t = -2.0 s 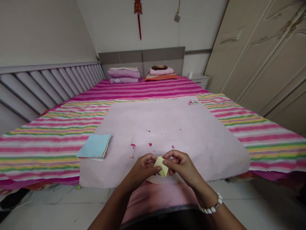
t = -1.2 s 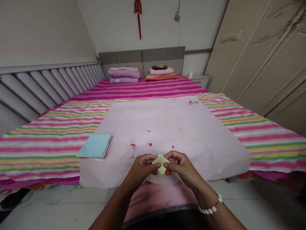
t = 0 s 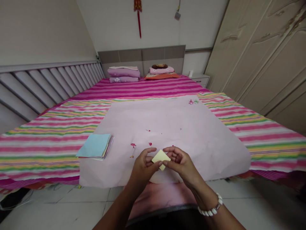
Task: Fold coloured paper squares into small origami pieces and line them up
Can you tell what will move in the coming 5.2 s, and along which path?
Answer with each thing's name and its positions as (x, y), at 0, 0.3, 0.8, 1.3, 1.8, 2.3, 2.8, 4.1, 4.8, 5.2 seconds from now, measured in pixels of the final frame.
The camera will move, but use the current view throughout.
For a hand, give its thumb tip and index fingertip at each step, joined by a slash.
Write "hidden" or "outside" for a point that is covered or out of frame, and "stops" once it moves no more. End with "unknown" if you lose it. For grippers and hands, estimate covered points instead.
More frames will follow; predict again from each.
left hand: (164, 162)/(157, 150) (160, 159)/(154, 145) (160, 163)/(159, 160) (158, 162)/(159, 155) (157, 158)/(160, 157) (160, 160)/(157, 163) (162, 161)/(162, 162) (158, 156)/(159, 153) (159, 157)/(160, 152) (160, 158)/(163, 155)
right hand: (162, 162)/(164, 151) (164, 162)/(164, 147) (164, 159)/(165, 159) (163, 160)/(160, 156) (163, 158)/(160, 155) (162, 158)/(165, 164) (165, 158)/(165, 159) (162, 157)/(162, 158) (162, 156)/(158, 157) (164, 156)/(163, 154)

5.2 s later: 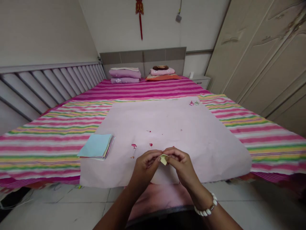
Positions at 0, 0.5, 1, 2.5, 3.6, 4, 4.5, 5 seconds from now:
yellow origami paper: (163, 160) (161, 154) (159, 154) (160, 159) stops
left hand: (161, 158)/(164, 156) (159, 157)/(164, 154) (162, 155)/(164, 155) (160, 163)/(155, 158) (160, 161)/(161, 160) (162, 161)/(160, 160) (161, 161)/(155, 160) (160, 162)/(160, 157)
right hand: (165, 157)/(164, 154) (164, 157)/(162, 151) (160, 159)/(163, 157) (163, 160)/(165, 158) (164, 161)/(165, 160) (163, 162)/(163, 162) (161, 161)/(162, 152) (162, 162)/(165, 160)

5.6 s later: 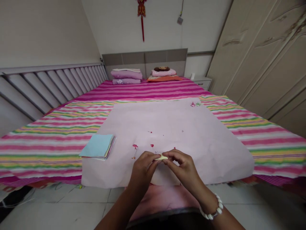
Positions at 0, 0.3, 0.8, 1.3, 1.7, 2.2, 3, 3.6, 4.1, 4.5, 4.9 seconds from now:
yellow origami paper: (162, 158) (161, 159) (162, 161) (161, 156) (163, 149) (160, 141) stops
left hand: (159, 160)/(162, 157) (156, 159)/(161, 158) (160, 161)/(159, 163) (158, 152)/(160, 156) (161, 150)/(163, 149) (160, 139)/(162, 140) (157, 140)/(158, 140) (156, 141)/(160, 140) stops
right hand: (165, 159)/(162, 156) (165, 158)/(162, 161) (162, 160)/(165, 160) (164, 153)/(164, 153) (164, 145)/(164, 149) (161, 139)/(161, 139) (165, 140)/(163, 140) (167, 142)/(163, 142) stops

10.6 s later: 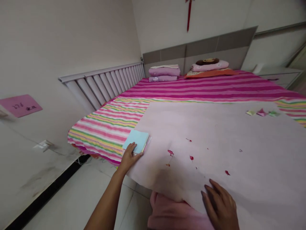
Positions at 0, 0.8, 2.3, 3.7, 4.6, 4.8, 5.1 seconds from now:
light blue paper square: (136, 141) (136, 141) (188, 164) (223, 187) (205, 187) (198, 181) (197, 181)
left hand: (142, 152)/(137, 145) (138, 148)/(137, 144) (168, 155)/(170, 154) (187, 174)/(194, 182) (208, 189)/(209, 183) (203, 183)/(201, 178) (201, 181)/(199, 173)
right hand: (206, 195)/(205, 186) (204, 193)/(204, 186) (219, 189)/(203, 179) (240, 201)/(238, 205) (222, 200)/(225, 201) (229, 197)/(220, 184) (225, 213)/(219, 193)

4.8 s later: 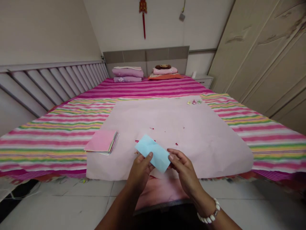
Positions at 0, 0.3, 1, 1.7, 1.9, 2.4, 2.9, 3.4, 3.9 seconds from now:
light blue paper square: (153, 153) (152, 152) (156, 149) (156, 150) (155, 150) (160, 155) (163, 157) (162, 154) (166, 162)
left hand: (156, 152)/(156, 151) (153, 151)/(154, 147) (156, 155)/(159, 152) (159, 156)/(161, 155) (158, 157)/(159, 155) (160, 158)/(159, 162) (158, 159)/(152, 161) (157, 158)/(155, 153) (160, 163)/(159, 157)
right hand: (170, 155)/(168, 151) (170, 166)/(164, 154) (167, 159)/(166, 161) (164, 159)/(165, 163) (164, 158)/(165, 157) (163, 158)/(163, 155) (160, 164)/(159, 160) (158, 167)/(158, 175) (169, 156)/(165, 154)

